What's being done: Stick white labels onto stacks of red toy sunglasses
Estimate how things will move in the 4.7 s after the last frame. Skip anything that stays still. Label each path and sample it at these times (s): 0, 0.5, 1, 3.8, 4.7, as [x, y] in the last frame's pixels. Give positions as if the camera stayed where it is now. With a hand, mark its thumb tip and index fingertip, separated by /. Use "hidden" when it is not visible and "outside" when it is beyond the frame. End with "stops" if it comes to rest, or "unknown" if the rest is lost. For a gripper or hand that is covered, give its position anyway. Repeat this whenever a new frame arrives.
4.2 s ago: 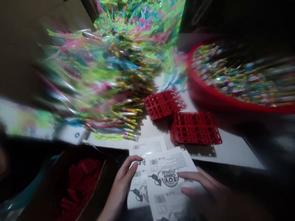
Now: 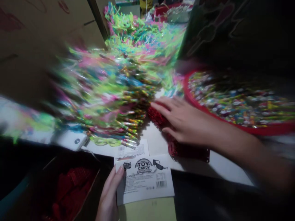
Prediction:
label sheet with yellow backing: [145, 193] [140, 208] [140, 215] [141, 159] [141, 159]
white Toy Candy label: [144, 177] [139, 205] [141, 210] [197, 157] [203, 143]
left hand: [124, 162]/[127, 158] [128, 177]/[132, 177] [132, 179]/[135, 193] [173, 142]/[165, 145] [185, 134]/[181, 135]
right hand: [162, 128]/[150, 107] [138, 181]/[126, 172] [142, 187]/[135, 184] [217, 155]/[211, 154] [222, 138]/[218, 142]

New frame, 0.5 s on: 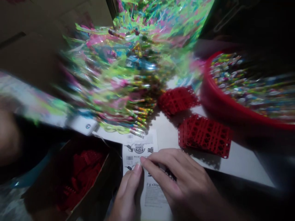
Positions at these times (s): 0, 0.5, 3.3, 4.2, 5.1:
label sheet with yellow backing: [150, 193] [150, 200] [149, 149] stops
white Toy Candy label: [150, 190] [151, 195] [217, 151] [226, 136] [224, 149]
left hand: [138, 164]/[140, 164] [141, 166]/[143, 178] [191, 132]/[179, 135] [205, 125]/[198, 126] [205, 131]/[195, 135]
right hand: [150, 168]/[137, 158] [153, 175]/[145, 171] [243, 151]/[233, 149] [252, 132]/[244, 136] [252, 144]/[244, 140]

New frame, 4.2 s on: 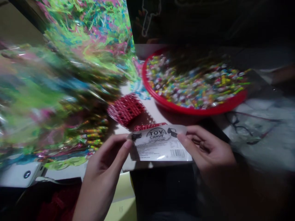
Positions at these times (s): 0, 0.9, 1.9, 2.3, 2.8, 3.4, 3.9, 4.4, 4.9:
white Toy Candy label: [158, 144] [160, 156] [155, 141] [154, 142] [154, 143] [153, 142] [153, 142] [153, 142] [156, 142]
red plastic lattice piece: [150, 128] [150, 128] [150, 128] [150, 128] [150, 128] [150, 128] [150, 128] [150, 128] [153, 134]
left hand: [134, 141]/[135, 140] [137, 147]/[136, 150] [129, 143]/[134, 137] [128, 142]/[134, 136] [129, 141]/[133, 135] [128, 141]/[131, 136] [130, 140]/[132, 135] [130, 139]/[132, 134] [134, 136]/[136, 140]
right hand: [177, 132]/[176, 136] [182, 142]/[180, 137] [174, 133]/[167, 131] [173, 136]/[168, 131] [174, 137]/[168, 133] [173, 136]/[168, 133] [174, 136]/[169, 133] [173, 136]/[168, 131] [178, 135]/[173, 131]

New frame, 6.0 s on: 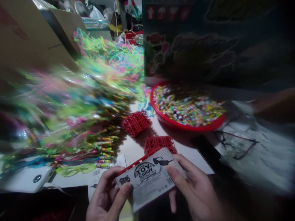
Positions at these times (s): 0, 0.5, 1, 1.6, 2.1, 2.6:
white Toy Candy label: [147, 178] [145, 206] [131, 188] [132, 166] [135, 168] [145, 169]
red plastic lattice piece: [143, 166] [142, 181] [131, 177] [133, 169] [135, 170] [145, 171]
right hand: [164, 161]/[157, 161] [154, 194]/[144, 184] [148, 196]/[143, 201] [143, 192]/[146, 163] [156, 178]/[147, 174] [163, 177]/[154, 170]

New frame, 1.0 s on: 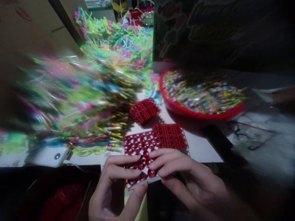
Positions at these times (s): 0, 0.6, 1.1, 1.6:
white Toy Candy label: [144, 166] [143, 148] [146, 150] [156, 151]
red plastic lattice piece: [144, 157] [145, 150] [147, 151] [157, 153]
left hand: [140, 177]/[139, 180] [147, 176]/[146, 176] [145, 176]/[145, 177] [140, 176]/[151, 177]
right hand: [161, 174]/[158, 177] [155, 171]/[156, 146] [169, 159]/[159, 155] [174, 160]/[165, 152]

